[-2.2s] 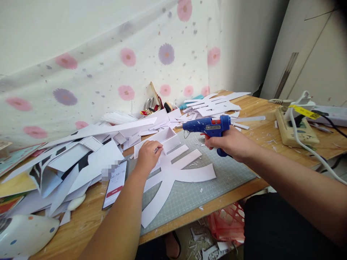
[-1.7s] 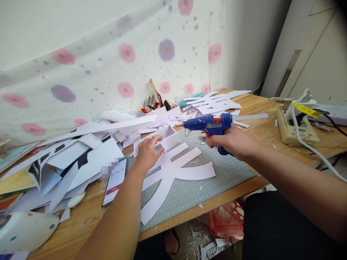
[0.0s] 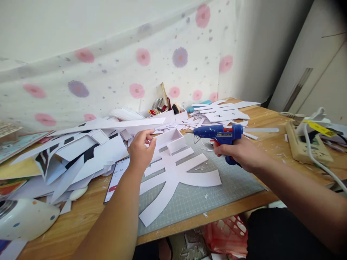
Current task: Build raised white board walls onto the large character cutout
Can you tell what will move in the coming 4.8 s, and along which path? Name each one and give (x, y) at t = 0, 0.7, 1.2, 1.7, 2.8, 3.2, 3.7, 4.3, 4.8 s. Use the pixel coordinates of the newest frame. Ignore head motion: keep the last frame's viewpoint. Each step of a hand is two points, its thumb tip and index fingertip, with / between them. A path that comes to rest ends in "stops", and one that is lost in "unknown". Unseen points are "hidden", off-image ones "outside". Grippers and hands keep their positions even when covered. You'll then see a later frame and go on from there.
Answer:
blue hot glue gun: (223, 135) (212, 141) (189, 157) (184, 161) (190, 163) (192, 164) (197, 161) (191, 163) (190, 165)
small white board strip: (155, 154) (154, 156) (154, 163) (151, 163) (152, 163) (150, 161) (146, 157) stops
left hand: (155, 139)/(155, 132) (151, 162)/(151, 164) (152, 163)/(152, 162) (153, 166)/(152, 162) (150, 163)/(146, 160) (146, 160)/(141, 158) (140, 156)/(137, 157) (139, 156)/(137, 157) (137, 153)/(135, 155)
right hand: (216, 149)/(219, 149) (205, 155)/(208, 155) (182, 172)/(184, 170) (178, 177)/(182, 177) (185, 177)/(186, 175) (188, 179)/(188, 176) (184, 175)/(187, 171) (180, 177)/(182, 172) (181, 179)/(184, 177)

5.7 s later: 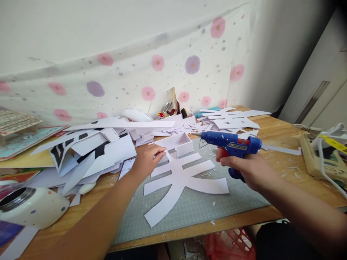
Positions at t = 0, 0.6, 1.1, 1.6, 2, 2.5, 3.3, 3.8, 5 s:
blue hot glue gun: (236, 145) (241, 146) (237, 146) (233, 147) (231, 148) (231, 148) (229, 150) (204, 160) (207, 163)
small white board strip: (168, 155) (172, 157) (171, 158) (171, 158) (171, 158) (170, 158) (160, 159) (165, 157) (165, 160)
left hand: (165, 153)/(168, 152) (167, 156)/(171, 156) (166, 156)/(170, 156) (167, 156)/(170, 157) (167, 156)/(171, 157) (167, 157)/(170, 158) (158, 151)/(160, 150) (170, 162)/(165, 154) (166, 159)/(168, 155)
right hand: (221, 159)/(220, 158) (224, 159)/(224, 158) (222, 161)/(222, 159) (217, 161)/(217, 160) (216, 162)/(216, 160) (216, 162)/(217, 160) (215, 163)/(215, 161) (195, 172)/(196, 172) (198, 175)/(199, 174)

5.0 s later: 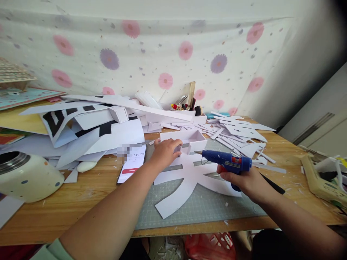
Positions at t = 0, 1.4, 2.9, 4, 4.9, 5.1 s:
blue hot glue gun: (232, 162) (208, 147) (201, 146) (201, 146) (199, 150) (204, 150)
left hand: (179, 152)/(181, 147) (180, 152)/(175, 146) (180, 152)/(174, 148) (180, 151)/(174, 148) (178, 151)/(175, 145) (176, 150)/(175, 145)
right hand: (220, 173)/(219, 172) (204, 160)/(204, 159) (200, 157)/(202, 158) (200, 157)/(200, 156) (200, 162)/(200, 161) (203, 162)/(205, 162)

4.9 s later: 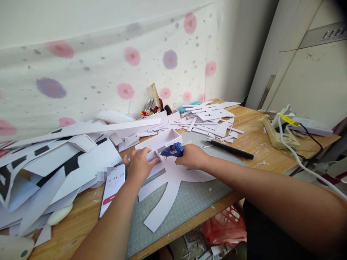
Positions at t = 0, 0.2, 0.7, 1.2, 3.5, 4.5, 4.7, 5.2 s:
blue hot glue gun: (175, 150) (178, 149) (176, 149) (181, 155) (253, 122) (247, 128) stops
left hand: (157, 158)/(153, 154) (155, 159)/(152, 154) (148, 158)/(151, 154) (147, 158)/(150, 154) (144, 154)/(147, 152) (146, 157)/(150, 158) stops
right hand: (178, 161)/(179, 160) (180, 161)/(183, 160) (176, 161)/(177, 161) (184, 165)/(185, 166) (250, 131)/(258, 128) (161, 157)/(163, 163) stops

